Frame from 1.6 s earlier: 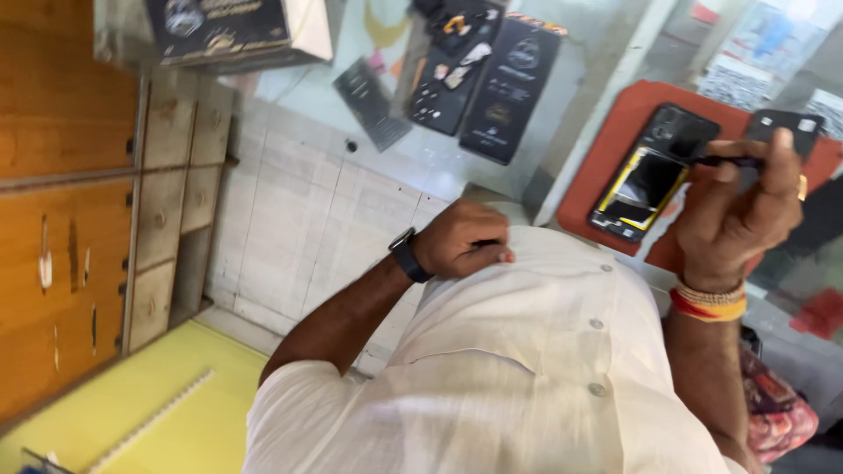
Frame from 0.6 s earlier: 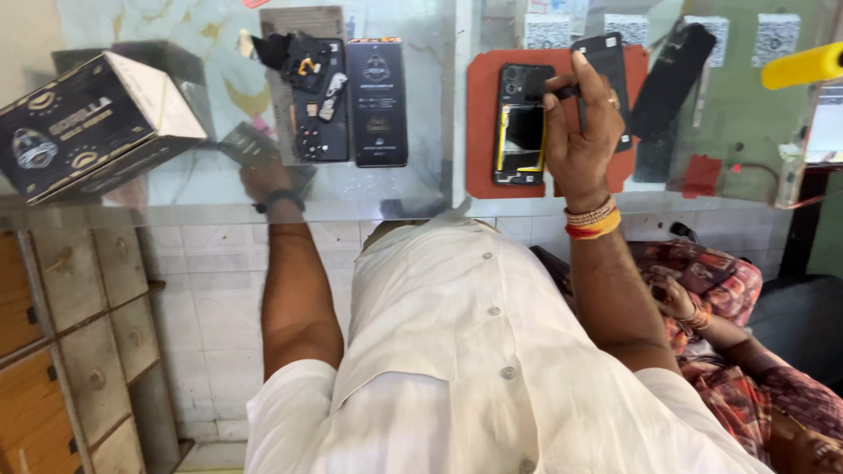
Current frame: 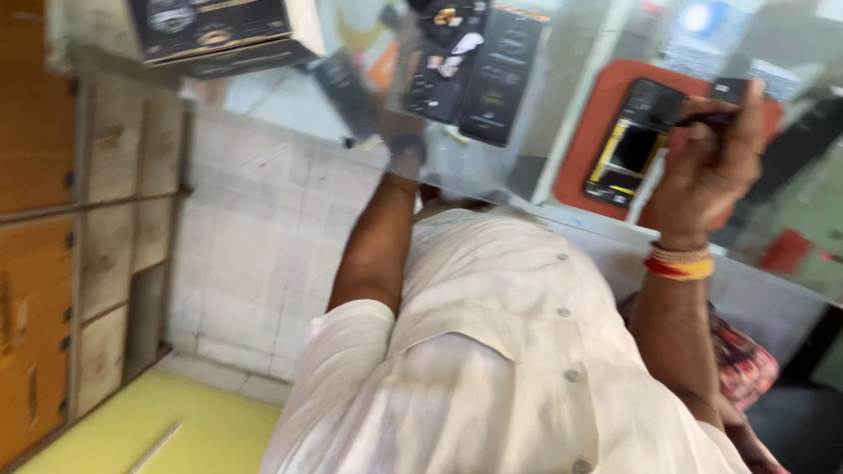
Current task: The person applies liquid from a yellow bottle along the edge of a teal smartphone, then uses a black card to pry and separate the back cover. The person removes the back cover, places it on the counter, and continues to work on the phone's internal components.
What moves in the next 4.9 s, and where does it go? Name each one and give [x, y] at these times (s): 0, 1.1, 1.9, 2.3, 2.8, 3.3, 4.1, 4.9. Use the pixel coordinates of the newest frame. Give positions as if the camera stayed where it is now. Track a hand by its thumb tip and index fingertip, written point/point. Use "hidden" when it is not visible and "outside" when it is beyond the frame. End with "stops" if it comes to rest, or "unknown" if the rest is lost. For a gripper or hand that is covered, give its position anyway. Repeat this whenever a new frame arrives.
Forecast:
small dark precision screwdriver: [709, 118] [765, 122] [704, 205] [726, 173] [733, 158] outside outside [690, 92]
orange and white display box: hidden [377, 259] [698, 182] [717, 88] outside [663, 73] [706, 105] [610, 104]
teal-backed replacement phone screen: hidden hidden hidden hidden [771, 126] [795, 111] [737, 112] [633, 103]
left hand: [422, 70]/[406, 64] [374, 260]/[378, 232] [629, 216]/[664, 122] [703, 96]/[707, 38] [759, 90]/outside [568, 80]/[581, 46] [622, 147]/[638, 91] [579, 131]/[585, 110]
right hand: [697, 122]/[746, 88] [740, 126]/[830, 95] [657, 184]/[662, 178] [705, 152]/[680, 142] [711, 144]/[690, 128] [823, 123]/[817, 115] [791, 98]/[793, 100] [641, 94]/[648, 87]

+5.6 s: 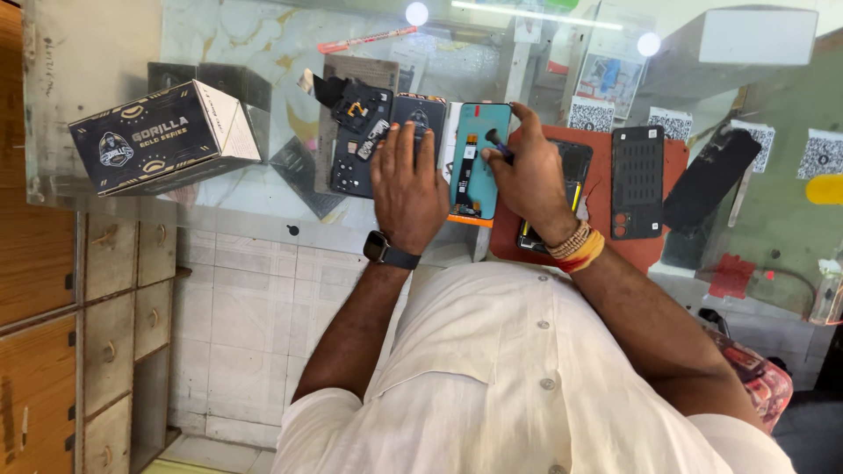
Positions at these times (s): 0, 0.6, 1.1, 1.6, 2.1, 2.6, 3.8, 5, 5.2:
small dark precision screwdriver: [499, 144] [641, 116] [595, 181] [604, 177] [596, 176] [594, 175] [591, 170] [624, 183] [623, 183]
left hand: [436, 171]/[427, 130] [499, 232]/[504, 220] [534, 248]/[547, 223] [528, 240]/[539, 210] [526, 240]/[537, 210] [527, 235]/[536, 211] [525, 235]/[532, 214] stops
right hand: [489, 152]/[519, 106] [620, 134]/[626, 122] [590, 180]/[632, 150] [595, 177]/[633, 147] [580, 176]/[613, 151] [572, 177]/[579, 155] [575, 175]/[595, 148] [610, 183]/[658, 151] [606, 180]/[649, 152]

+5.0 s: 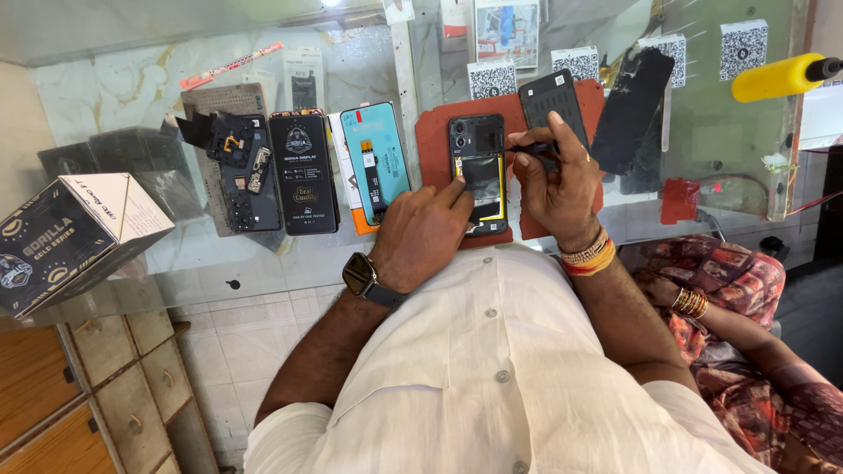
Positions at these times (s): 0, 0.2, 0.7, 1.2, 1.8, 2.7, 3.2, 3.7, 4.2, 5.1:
small dark precision screwdriver: [533, 149] [532, 150] [504, 150] [503, 144] [508, 152] [515, 152] [538, 123] [508, 130] [513, 117] [513, 119]
right hand: [523, 149]/[554, 110] [518, 149]/[543, 115] [503, 154]/[502, 132] [524, 148]/[509, 122] [506, 152]/[507, 124] [509, 155]/[519, 123] [532, 126]/[559, 87] [503, 129]/[517, 101] [520, 125]/[505, 91] [521, 119]/[507, 92]

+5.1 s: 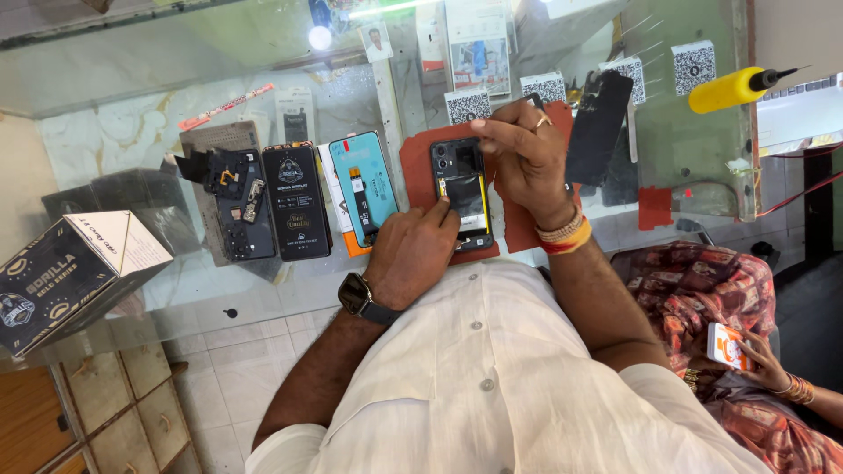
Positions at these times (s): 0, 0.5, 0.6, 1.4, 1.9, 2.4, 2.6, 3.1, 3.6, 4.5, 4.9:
small dark precision screwdriver: [487, 138] [488, 139] [493, 132] [498, 134] [503, 127] [488, 130] [505, 129] [483, 130] [484, 131] [491, 123] [513, 115]
left hand: [455, 243]/[446, 224] [450, 235]/[446, 224] [452, 234]/[447, 224] [458, 239]/[450, 220] [457, 236]/[449, 220] [454, 234]/[448, 223] [453, 233]/[448, 224] [450, 230]/[455, 213] [461, 238]/[464, 213] stops
right hand: [495, 138]/[478, 114] [482, 147]/[480, 108] [491, 142]/[485, 107] [495, 137]/[497, 101] [497, 131]/[509, 93] [488, 131]/[484, 106] [488, 130]/[482, 102] [488, 133]/[470, 105] [492, 132]/[476, 101] [486, 134]/[481, 98] [504, 124]/[521, 79]

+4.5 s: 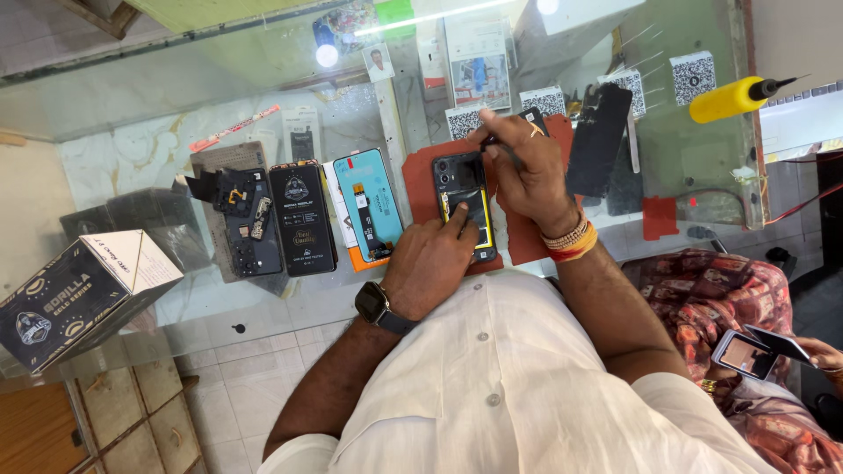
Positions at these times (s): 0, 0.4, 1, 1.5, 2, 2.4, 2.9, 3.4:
small dark precision screwdriver: [490, 140] [513, 131] [493, 149] [474, 154] [475, 146] [487, 148] [487, 139] [477, 148]
left hand: [465, 253]/[465, 228] [466, 250]/[465, 231] [467, 247]/[467, 228] [463, 245]/[467, 227] [464, 241]/[467, 226] [469, 213]/[459, 160] [471, 219]/[462, 167] [471, 253]/[462, 221]
right hand: [486, 150]/[479, 116] [504, 140]/[519, 96] [487, 153]/[491, 122] [477, 160]/[465, 138] [484, 155]/[465, 127] [487, 155]/[487, 124] [490, 147]/[486, 113] [477, 149]/[477, 110]

